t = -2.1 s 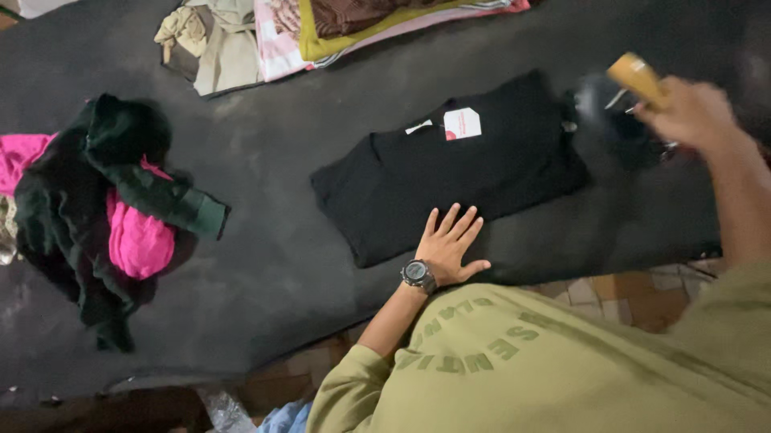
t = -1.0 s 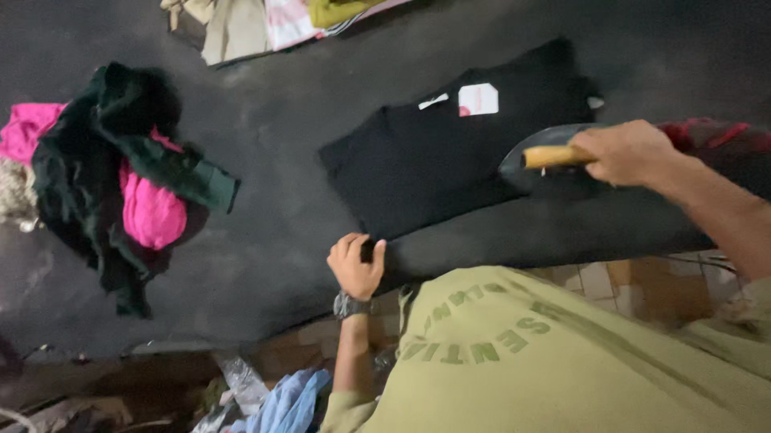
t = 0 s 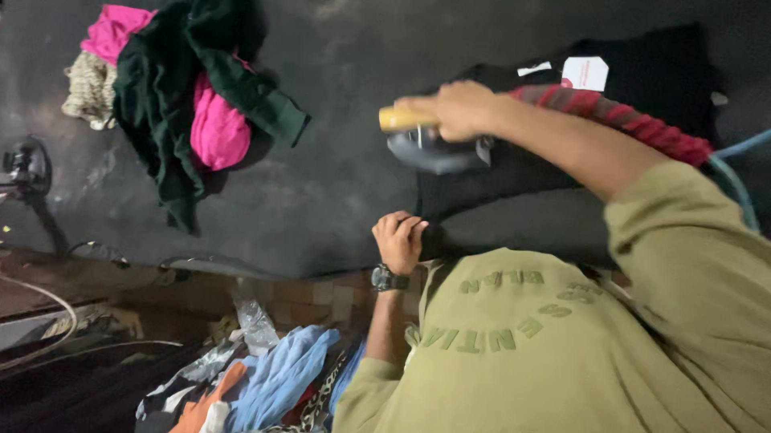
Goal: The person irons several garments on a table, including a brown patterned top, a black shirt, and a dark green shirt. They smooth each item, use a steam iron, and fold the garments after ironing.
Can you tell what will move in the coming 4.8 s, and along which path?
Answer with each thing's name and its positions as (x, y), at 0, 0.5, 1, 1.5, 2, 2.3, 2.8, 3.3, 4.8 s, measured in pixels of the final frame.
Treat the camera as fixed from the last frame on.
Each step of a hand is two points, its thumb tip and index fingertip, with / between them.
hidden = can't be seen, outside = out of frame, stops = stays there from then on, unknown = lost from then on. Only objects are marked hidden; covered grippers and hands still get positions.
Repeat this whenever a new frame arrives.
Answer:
black folded shirt: (554, 150) (554, 150) (554, 150) (554, 150) (549, 124) (559, 119) outside outside outside
steam iron with wooden handle: (436, 142) (481, 171) (664, 123) outside outside stops
dark green shirt: (175, 90) (175, 90) (175, 90) (175, 90) (175, 90) (175, 90) (175, 90) (175, 90) (428, 149)
left hand: (424, 222)/(417, 219) (421, 148)/(419, 131) (458, 189)/(439, 153) (435, 182)/(404, 164) (432, 167)/(414, 181) (427, 151)/(415, 164) outside outside (403, 145)/(393, 139)
right hand: (438, 135)/(396, 108) (496, 185)/(448, 169) (683, 133)/(679, 84) outside (655, 127)/(699, 125) (683, 109)/(688, 102) outside outside (605, 159)/(610, 143)

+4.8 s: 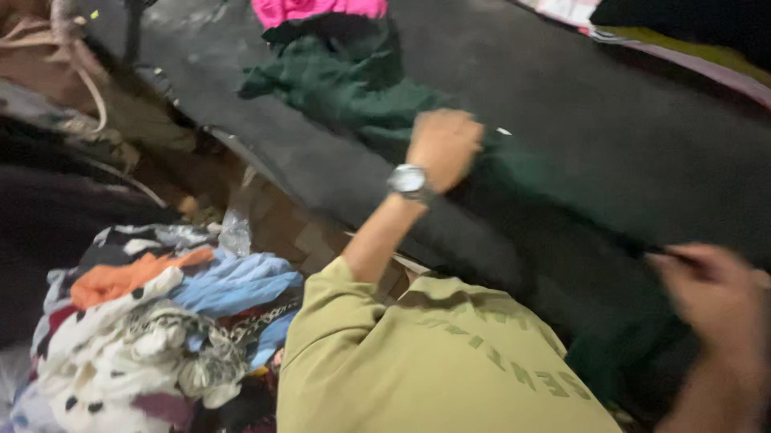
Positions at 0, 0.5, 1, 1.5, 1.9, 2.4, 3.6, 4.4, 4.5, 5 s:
dark green shirt: (494, 174) (525, 187) (564, 188) (595, 204) (568, 214) (580, 210) (526, 152) (538, 171) (526, 186) (397, 212)
left hand: (481, 156)/(476, 146) (469, 140)/(441, 104) (494, 69)/(478, 58) (427, 115)/(438, 97) (478, 210)/(502, 206) (467, 170)/(475, 171) (553, 220)/(574, 211) (577, 106)/(589, 78) (586, 125)/(604, 97) (247, 223)/(218, 193)
right hand: (640, 275)/(652, 265) (649, 268)/(690, 266) (758, 244)/outside (760, 307)/(766, 284) (699, 316)/(695, 300) (707, 322)/(703, 309) (628, 203)/(616, 182) (704, 261)/(700, 260) (622, 279)/(635, 255) (552, 263)/(581, 248)

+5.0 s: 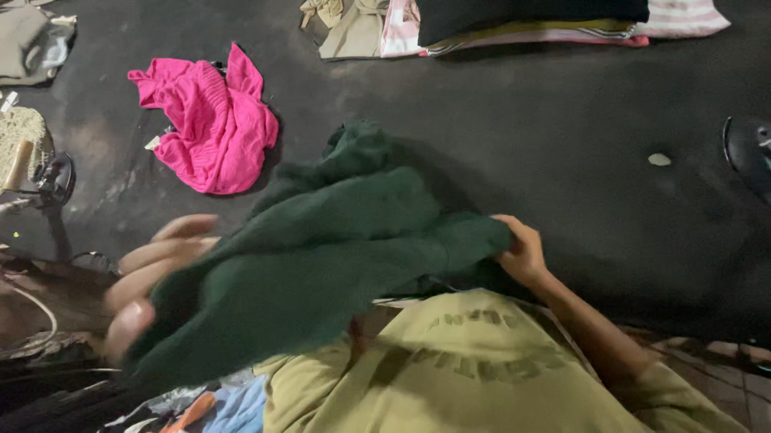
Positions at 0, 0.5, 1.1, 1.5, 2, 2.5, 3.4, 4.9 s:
dark green shirt: (331, 259) (435, 333) (507, 164) (498, 165) (513, 205) (511, 192) (515, 203) (502, 205)
left hand: (165, 322)/(130, 310) (97, 398)/(87, 335) (396, 177)/(380, 170) (419, 230)/(399, 210) (376, 265)/(369, 271) (388, 259)/(384, 257) (457, 130)/(433, 112) (421, 156)/(426, 159)
right hand: (497, 235)/(509, 210) (736, 202)/(738, 203) (615, 211)/(627, 222) (511, 258)/(517, 234) (640, 305)/(643, 307) (634, 281)/(639, 266) (555, 134)/(570, 111) (615, 128)/(612, 119)

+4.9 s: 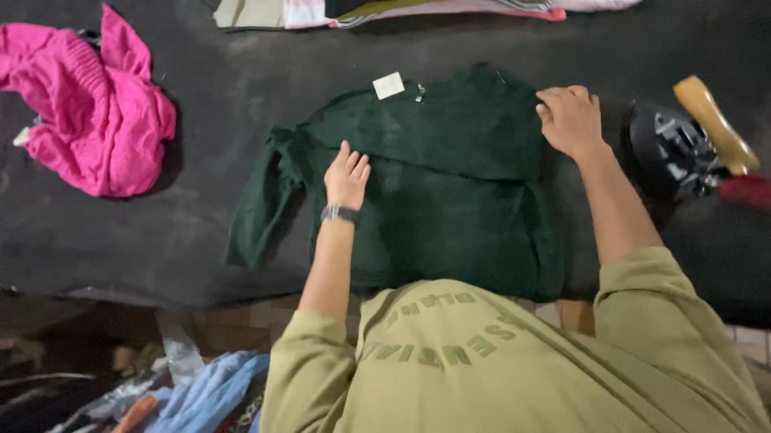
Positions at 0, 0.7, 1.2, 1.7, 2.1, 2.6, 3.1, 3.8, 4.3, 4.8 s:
steam iron with wooden handle: (681, 147) (681, 147) (681, 147) (681, 147) (681, 147) (681, 147) (690, 165) (385, 138) (360, 180) (382, 147)
dark green shirt: (434, 186) (446, 187) (444, 194) (449, 190) (459, 185) (451, 196) (451, 191) (449, 198) stops
left hand: (342, 141)/(352, 140) (357, 146)/(349, 146) (310, 190)/(291, 185) (111, 193)/(115, 202) (348, 103)/(359, 82) (329, 130)/(319, 129) (313, 125)/(309, 126) (313, 120)/(306, 119) (310, 117)/(295, 117) (311, 116)/(299, 117)
right hand: (538, 107)/(536, 96) (540, 180)/(555, 162) (562, 206)/(562, 197) (533, 230)/(541, 222) (557, 143)/(521, 143) (535, 157)/(552, 148) (716, 169)/(756, 168) (415, 132)/(425, 117) (405, 177)/(390, 160) (415, 149)/(408, 130)

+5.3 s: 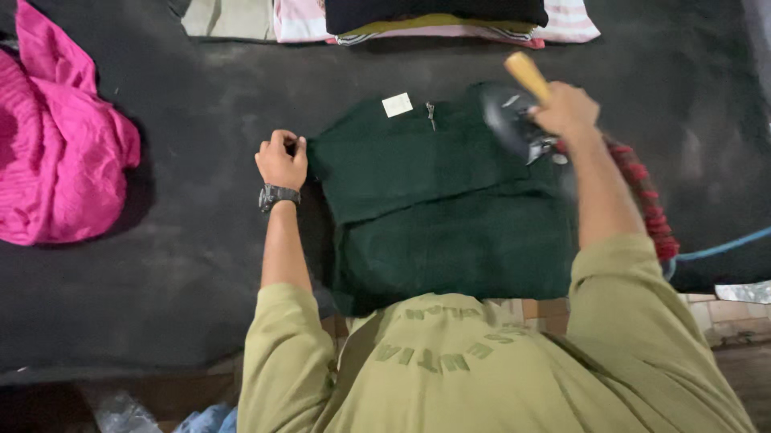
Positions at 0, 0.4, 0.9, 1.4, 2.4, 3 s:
steam iron with wooden handle: (524, 118) (520, 170) (614, 189) (629, 181) stops
dark green shirt: (440, 202) (440, 202) (440, 202) (444, 199) (446, 173) (440, 183)
left hand: (303, 134)/(295, 135) (302, 134)/(294, 135) (345, 297)/(339, 253) (347, 320)/(354, 315) (375, 218)/(371, 192) (319, 192)/(294, 191)
right hand: (522, 113)/(538, 93) (537, 171)/(543, 158) (610, 190)/(634, 185) (536, 297)/(530, 290) (516, 169)/(539, 150) (552, 193)/(551, 194)

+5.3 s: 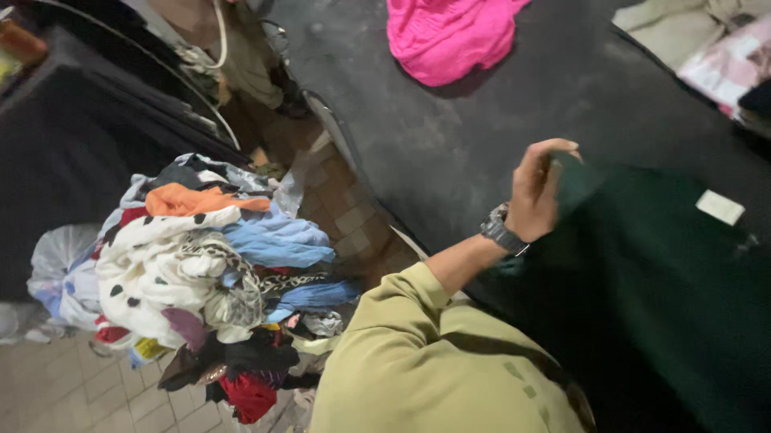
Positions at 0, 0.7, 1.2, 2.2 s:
dark green shirt: (669, 295) (659, 327) (668, 327) (650, 333)
left hand: (556, 164)/(565, 151) (599, 172)/(585, 170) (597, 160)/(588, 153) (470, 258)/(468, 244)

